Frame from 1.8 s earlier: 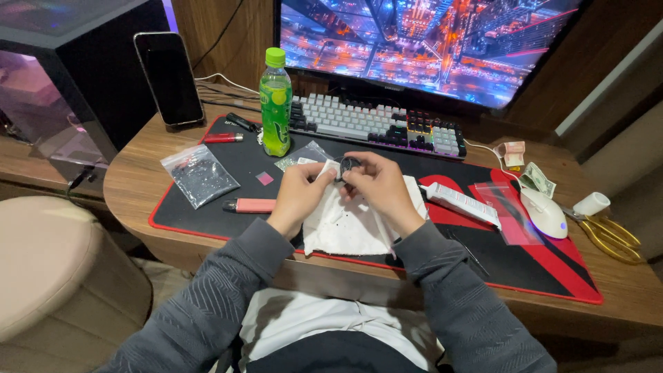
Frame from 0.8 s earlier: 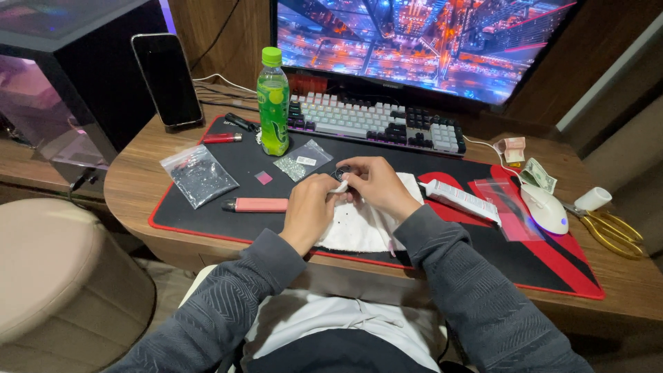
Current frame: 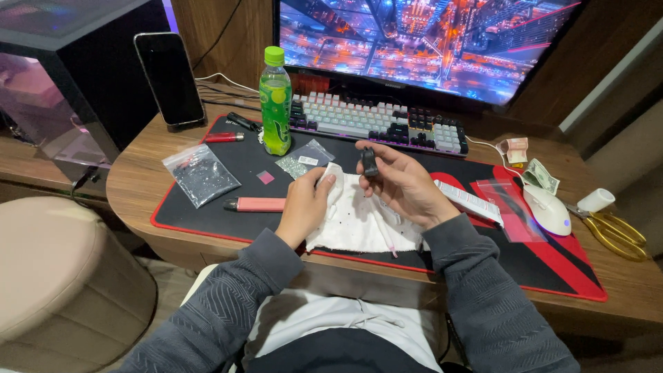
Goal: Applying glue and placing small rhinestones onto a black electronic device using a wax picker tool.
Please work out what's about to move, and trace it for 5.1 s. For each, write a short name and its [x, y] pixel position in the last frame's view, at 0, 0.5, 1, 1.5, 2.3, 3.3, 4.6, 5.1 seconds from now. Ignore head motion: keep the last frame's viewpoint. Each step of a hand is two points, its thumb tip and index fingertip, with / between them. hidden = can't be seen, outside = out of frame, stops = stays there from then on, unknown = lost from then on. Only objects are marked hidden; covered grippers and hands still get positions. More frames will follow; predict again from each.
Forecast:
small black electronic device: [369, 162] [351, 173] [346, 166] [337, 164] [348, 169] [375, 159] [336, 159] [342, 169]
left hand: [332, 175]/[336, 174] [330, 172]/[334, 168] [345, 174]/[339, 167] [336, 177]/[331, 182] [340, 179]/[342, 184] [322, 168]/[327, 167] [336, 171]/[328, 160] [333, 178]/[337, 180]
right hand: [374, 159]/[358, 145] [349, 177]/[346, 158] [343, 153]/[339, 150] [338, 151]/[331, 152] [345, 153]/[338, 153] [371, 145]/[359, 142] [335, 145]/[330, 142] [338, 155]/[334, 152]

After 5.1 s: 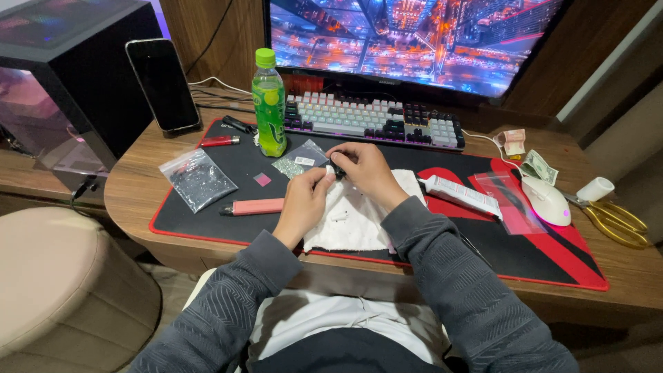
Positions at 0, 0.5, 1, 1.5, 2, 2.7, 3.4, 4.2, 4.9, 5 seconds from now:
small black electronic device: [338, 168] [339, 161] [335, 159] [329, 162] [352, 154] [406, 172] [384, 184] [333, 163] [320, 163] [321, 162]
left hand: [329, 176]/[334, 178] [330, 177]/[331, 175] [330, 176]/[335, 180] [330, 182]/[334, 182] [337, 177]/[328, 170] [384, 169]/[390, 155] [374, 175]/[368, 196] [318, 177]/[311, 169] [310, 168]/[308, 160] [309, 169]/[306, 159]
right hand: [333, 153]/[329, 151] [335, 166]/[333, 152] [335, 165]/[332, 150] [333, 168]/[329, 150] [360, 155]/[354, 137] [414, 180]/[400, 141] [397, 185]/[374, 155] [330, 163]/[330, 153] [317, 171]/[321, 153] [319, 170]/[323, 153]

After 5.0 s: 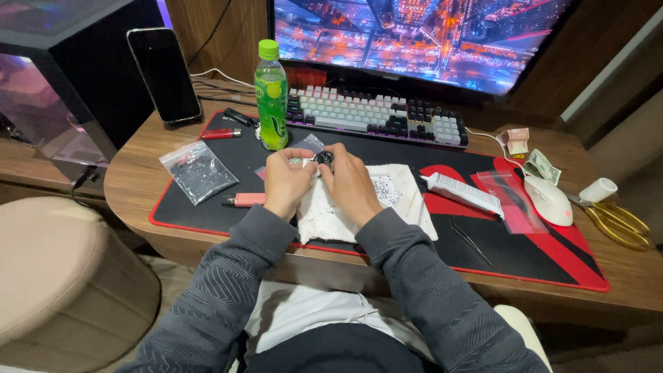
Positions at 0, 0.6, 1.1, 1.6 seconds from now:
small black electronic device: [324, 159] [323, 160] [350, 155] [394, 161]
left hand: [312, 166]/[310, 155] [308, 163]/[301, 150] [307, 168]/[306, 158] [386, 156]/[382, 147]
right hand: [323, 166]/[326, 150] [321, 167]/[328, 152] [348, 154]/[348, 141] [405, 170]/[383, 137]

